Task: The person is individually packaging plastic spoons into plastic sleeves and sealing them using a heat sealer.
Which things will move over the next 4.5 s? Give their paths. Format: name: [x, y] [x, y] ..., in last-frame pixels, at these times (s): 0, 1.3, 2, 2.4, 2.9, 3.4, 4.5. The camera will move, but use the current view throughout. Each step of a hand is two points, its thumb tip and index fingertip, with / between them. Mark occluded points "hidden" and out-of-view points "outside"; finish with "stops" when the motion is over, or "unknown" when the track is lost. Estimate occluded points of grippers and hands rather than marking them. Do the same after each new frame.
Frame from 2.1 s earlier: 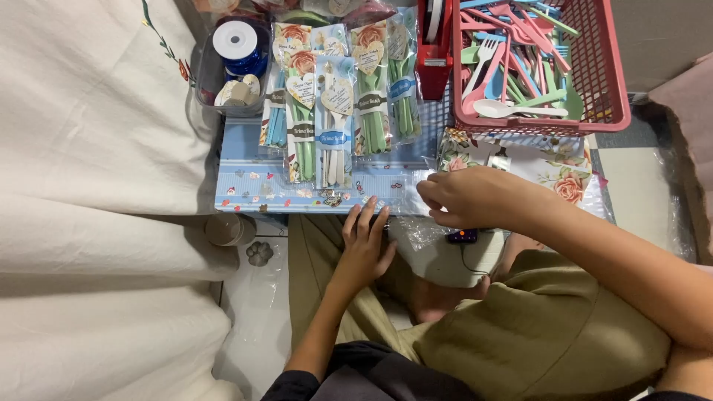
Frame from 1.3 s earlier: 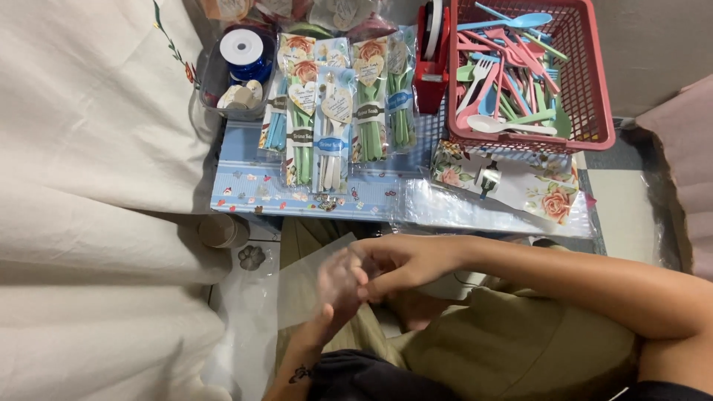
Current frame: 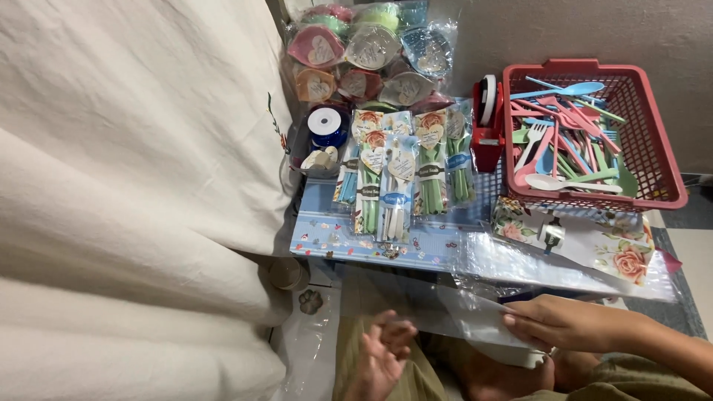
clear plastic sleeve: [429, 309] [394, 316] [388, 314] [394, 327] [402, 338] stops
rose-print backing card: [570, 242] [570, 242] [543, 228] [553, 234] [568, 244] stops
left hand: [362, 334]/[392, 316] [426, 342]/[435, 350] [424, 343]/[432, 350] [429, 355]/[438, 364] [438, 373]/[447, 386] [440, 378]/[449, 391] [432, 371]/[433, 373]
right hand: [505, 322]/[533, 344] [554, 234]/[497, 215] [534, 257]/[523, 224] [524, 259]/[522, 219] [548, 264]/[551, 225] [554, 261]/[549, 220] [564, 254]/[548, 238]

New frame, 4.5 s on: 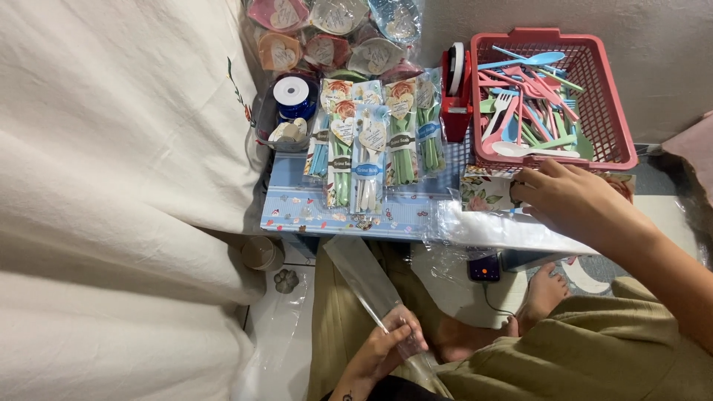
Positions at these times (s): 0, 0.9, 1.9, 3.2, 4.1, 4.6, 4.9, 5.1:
clear plastic sleeve: [381, 305] [372, 306] [367, 184] [368, 172] [381, 185] [384, 194] stops
rose-print backing card: [535, 194] [519, 215] [467, 226] [458, 194] [426, 174] [426, 185] stops
left hand: [411, 328]/[412, 330] [384, 299]/[376, 304] [385, 173]/[376, 184] [401, 187]/[390, 191] [412, 202]/[406, 216] unknown
right hand: [529, 210]/[515, 196] [523, 240]/[508, 217] [463, 256]/[457, 229] [446, 217]/[445, 194] [418, 196]/[413, 170] [422, 208]/[414, 182] stops

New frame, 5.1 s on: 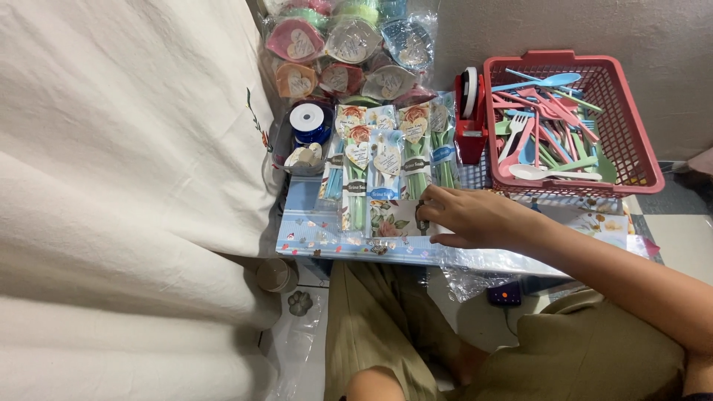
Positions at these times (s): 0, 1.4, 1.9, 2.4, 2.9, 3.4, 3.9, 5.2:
clear plastic sleeve: [394, 221] [394, 221] [394, 221] [412, 248] [409, 258] [399, 283] [406, 307] [415, 242]
rose-print backing card: [438, 218] [443, 228] [450, 235] [426, 246] [414, 259] [413, 280] [411, 306] [413, 242]
right hand: [432, 241]/[424, 215] [438, 251]/[421, 220] [451, 264]/[441, 232] [473, 265]/[456, 226] [495, 263]/[477, 254] [498, 257]/[480, 254] [482, 275]/[474, 262] [485, 231]/[484, 228]

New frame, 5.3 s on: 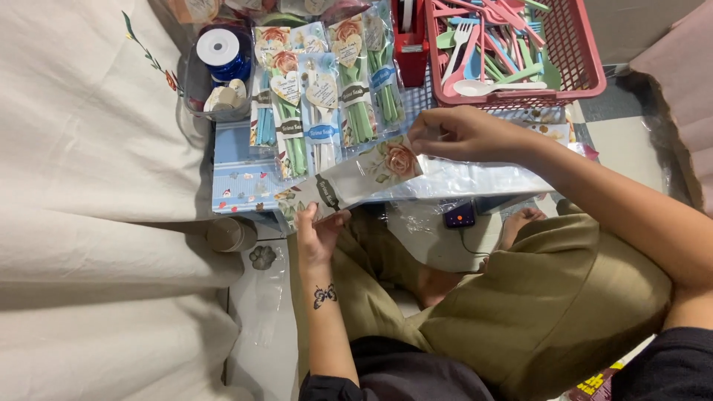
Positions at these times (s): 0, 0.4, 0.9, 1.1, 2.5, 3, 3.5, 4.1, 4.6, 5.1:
clear plastic sleeve: [356, 180] [334, 169] [377, 154] [378, 168] [371, 173] [375, 166] [377, 165] [379, 167] [389, 165] [383, 166]
rose-print backing card: [351, 182] [328, 175] [371, 159] [371, 171] [366, 175] [369, 169] [371, 168] [377, 169] [382, 173] [376, 175]
pink plastic spoon: hidden hidden hidden hidden [514, 9] [574, 46] [538, 119] [455, 129] [413, 161] [395, 164]
left hand: [312, 204]/[325, 210] [297, 202]/[302, 211] [337, 187]/[349, 198] [341, 187]/[358, 190] [332, 190]/[348, 180] [334, 187]/[346, 189] [335, 188]/[348, 192] [355, 185]/[367, 180] [346, 188]/[361, 176] [344, 185]/[375, 203]
right hand: [419, 152]/[420, 147] [587, 51]/[584, 44] [545, 37]/[540, 41] outside/[526, 4] [552, 26]/[556, 29] [626, 57]/[631, 53] [604, 101]/[597, 91] [512, 119]/[514, 109] [469, 136]/[473, 131] [464, 126]/[458, 123]

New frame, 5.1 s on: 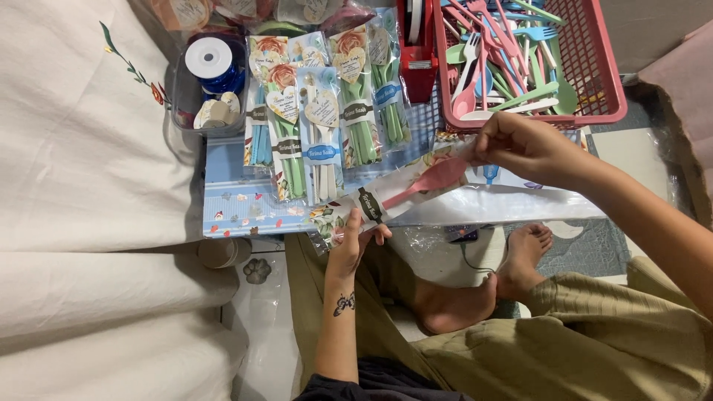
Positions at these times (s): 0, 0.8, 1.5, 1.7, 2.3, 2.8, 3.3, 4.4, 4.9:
clear plastic sleeve: [393, 194] [395, 197] [383, 202] [383, 202] [381, 203] [377, 207] [375, 210] [404, 214] [411, 213]
rose-print backing card: [384, 198] [388, 198] [378, 203] [377, 204] [374, 205] [371, 209] [370, 212] [397, 215] [404, 216]
pink plastic spoon: [407, 193] [375, 211] [367, 211] [366, 212] [364, 212] [360, 218] [361, 221] [390, 225] [397, 224]
pink plastic fork: hidden hidden hidden [508, 42] [659, 47] [575, 268] [511, 212] [459, 197] [453, 211]
left hand: [349, 210]/[382, 227] [344, 211]/[377, 222] [339, 213]/[364, 220] [339, 212]/[363, 214] [335, 214]/[353, 208] [332, 219]/[349, 219] [333, 223]/[353, 231] [370, 228]/[386, 248] [369, 222]/[398, 244]
right hand: [484, 155]/[478, 151] [468, 184]/[466, 160] [496, 44]/[503, 36] [514, 50]/[513, 38] [666, 37]/[656, 46] [611, 297]/[597, 303] [568, 233]/[544, 230] [517, 193]/[511, 189] [505, 197]/[492, 189]

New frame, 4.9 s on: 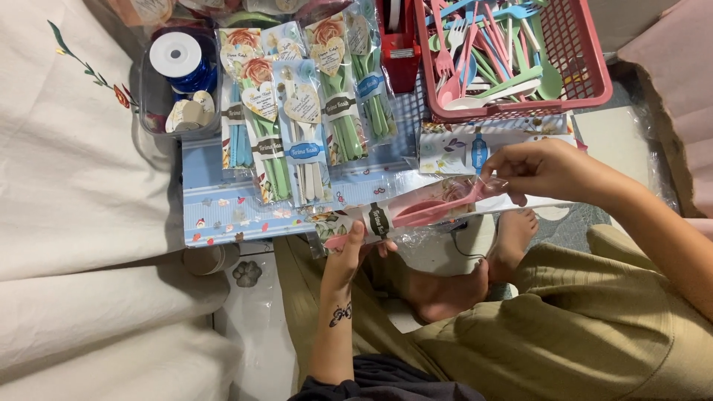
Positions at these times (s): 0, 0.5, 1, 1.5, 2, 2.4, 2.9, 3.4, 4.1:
clear plastic sleeve: [403, 211] [399, 210] [393, 210] [401, 219] [385, 212] [388, 215] stops
rose-print backing card: [396, 214] [391, 214] [389, 212] [393, 219] [374, 212] [377, 215] stops
pink plastic spoon: [389, 223] [385, 221] [382, 221] [381, 225] [355, 220] [358, 222] [359, 224] stops
pink plastic fork: [446, 205] [423, 206] [407, 214] [387, 223] [361, 218] [363, 220] [365, 223] stops
pink plastic chopsticks: hidden hidden hidden hidden hidden hidden [552, 3] [582, 38] [611, 57]
left hand: [361, 223]/[391, 243] [364, 224]/[390, 235] [356, 215]/[386, 239] [346, 215]/[380, 222] [328, 216]/[344, 206] [330, 215]/[350, 207] [331, 217]/[355, 213] [333, 217]/[358, 224] [337, 218]/[363, 220]
right hand: [498, 188]/[484, 180] [497, 189]/[477, 177] [464, 202]/[463, 175] [464, 202]/[454, 202] [534, 41]/[524, 37] [490, 34]/[499, 5] outside/[547, 15] outside outside

